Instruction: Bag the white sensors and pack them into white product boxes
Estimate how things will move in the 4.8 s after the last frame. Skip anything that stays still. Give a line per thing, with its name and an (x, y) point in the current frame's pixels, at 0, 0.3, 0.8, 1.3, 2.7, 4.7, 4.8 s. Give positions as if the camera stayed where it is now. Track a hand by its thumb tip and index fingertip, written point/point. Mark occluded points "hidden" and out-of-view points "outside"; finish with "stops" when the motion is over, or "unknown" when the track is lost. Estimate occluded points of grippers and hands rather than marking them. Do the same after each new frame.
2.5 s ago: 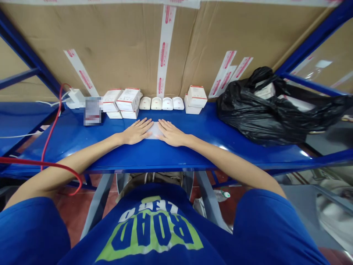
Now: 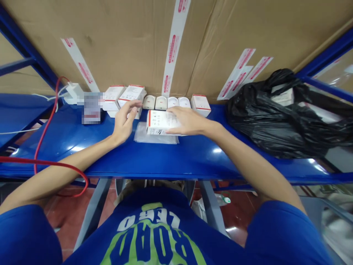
white product box with red trim: (163, 122) (156, 131) (156, 130) (155, 127) (113, 87) stops
left hand: (138, 108)/(143, 104) (156, 130)/(157, 119) (158, 138)/(157, 120) (159, 139)/(158, 120) (109, 83)/(113, 82) (161, 140)/(162, 120) (162, 140)/(163, 120)
right hand: (164, 133)/(163, 114) (157, 124)/(158, 121) (169, 135)/(160, 134) (167, 133)/(161, 135) (135, 105)/(132, 100) (170, 135)/(170, 140) unknown

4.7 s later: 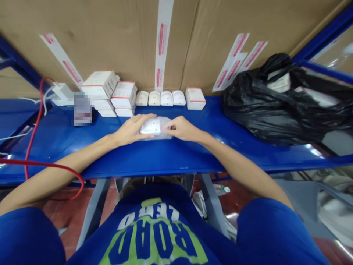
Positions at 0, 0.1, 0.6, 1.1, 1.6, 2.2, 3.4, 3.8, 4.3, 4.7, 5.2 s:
white sensor: (149, 127) (151, 124) (155, 126) (167, 124) (178, 111) (158, 112) (145, 109) stops
clear plastic bag: (156, 127) (157, 123) (159, 126) (150, 129) (154, 128) (157, 131) (156, 130) (157, 128) (153, 126) (153, 118) (156, 115)
left hand: (156, 135)/(156, 115) (156, 136)/(156, 114) (152, 140)/(157, 116) (151, 129)/(154, 120) (151, 135)/(154, 124) (153, 138)/(157, 128) (152, 137)/(156, 128) (153, 133)/(157, 121) (147, 116)/(146, 117) (138, 101)/(129, 115) (148, 112)/(144, 121)

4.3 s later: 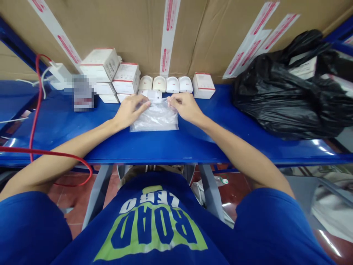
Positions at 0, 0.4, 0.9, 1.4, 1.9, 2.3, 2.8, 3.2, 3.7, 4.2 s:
white product box with red trim: (204, 85) (204, 85) (204, 85) (204, 85) (204, 85) (204, 85) (204, 85) (204, 85) (202, 83) (194, 113)
clear plastic bag: (156, 113) (157, 104) (160, 102) (156, 86) (158, 102) (154, 118) stops
left hand: (150, 103)/(148, 105) (140, 85)/(131, 100) (151, 98)/(147, 108) (144, 91)/(136, 92) (144, 98)/(141, 91) (146, 106)/(147, 94) (158, 128)/(159, 111) (154, 123)/(158, 111) (154, 123)/(158, 112) (145, 119)/(150, 112)
right hand: (162, 96)/(169, 108) (171, 83)/(172, 107) (178, 81)/(170, 100) (165, 93)/(169, 103) (168, 97)/(169, 101) (169, 108)/(170, 97) (156, 125)/(156, 110) (155, 127)/(156, 110) (188, 84)/(196, 71) (196, 107)/(191, 100)

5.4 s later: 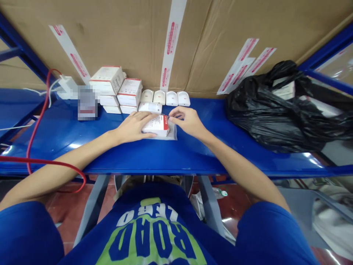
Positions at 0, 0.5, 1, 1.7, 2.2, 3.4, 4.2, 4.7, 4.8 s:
white product box with red trim: (154, 125) (154, 125) (155, 125) (153, 122) (156, 123) (142, 64) (130, 74) (130, 80) (130, 80)
off-white sensor: hidden hidden hidden hidden hidden (168, 125) (165, 126) (157, 125) (156, 123)
clear plastic bag: hidden hidden hidden hidden hidden (173, 123) (170, 124) (163, 124) (162, 123)
left hand: (156, 134)/(158, 115) (155, 134)/(156, 116) (155, 133)/(156, 115) (155, 133)/(155, 113) (157, 136)/(158, 114) (149, 72)/(143, 41) (148, 77)/(144, 60) (159, 134)/(160, 112) (157, 134)/(157, 110)
right hand: (167, 119)/(166, 117) (165, 125)/(160, 117) (175, 120)/(168, 113) (165, 129)/(160, 128) (162, 128)/(155, 128) (180, 114)/(183, 115) (177, 116)/(180, 117) (166, 118)/(171, 121) (168, 117)/(174, 120)

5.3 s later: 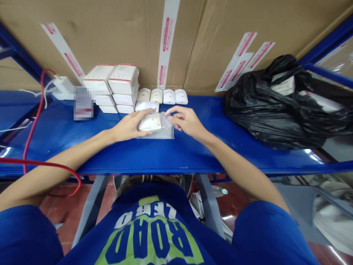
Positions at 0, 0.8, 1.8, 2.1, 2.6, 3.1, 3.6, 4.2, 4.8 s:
off-white sensor: (149, 123) (149, 127) (175, 123) (175, 123) (172, 107) stops
clear plastic bag: (156, 123) (156, 127) (151, 127) (152, 127) (156, 127) (156, 126) (158, 125) (156, 118) (157, 113)
left hand: (152, 133)/(154, 111) (154, 134)/(158, 117) (149, 126)/(150, 119) (149, 131)/(150, 120) (149, 131)/(151, 121) (156, 132)/(157, 112) (148, 116)/(144, 119) (145, 115)/(140, 109) (144, 117)/(140, 97)
right hand: (166, 118)/(165, 119) (162, 130)/(172, 136) (189, 125)/(182, 120) (176, 131)/(167, 118) (172, 114)/(168, 104) (163, 118)/(165, 121) (168, 111)/(176, 120) (169, 106)/(175, 120) (165, 108)/(174, 112)

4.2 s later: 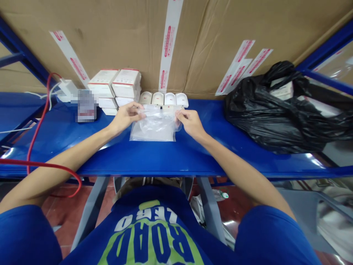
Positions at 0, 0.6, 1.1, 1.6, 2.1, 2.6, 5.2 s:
clear plastic bag: (158, 121) (159, 116) (159, 115) (157, 118) (159, 119) (160, 116) (149, 130)
left hand: (148, 118)/(142, 112) (147, 120)/(143, 101) (144, 118)/(138, 113) (144, 114)/(140, 114) (150, 120)/(146, 123) (150, 119)/(144, 122) (156, 172)/(154, 172)
right hand: (171, 110)/(176, 123) (167, 111)/(176, 115) (166, 114)/(176, 117) (167, 115)/(169, 117) (174, 107)/(178, 117) (172, 107)/(175, 113) (156, 138)/(154, 125)

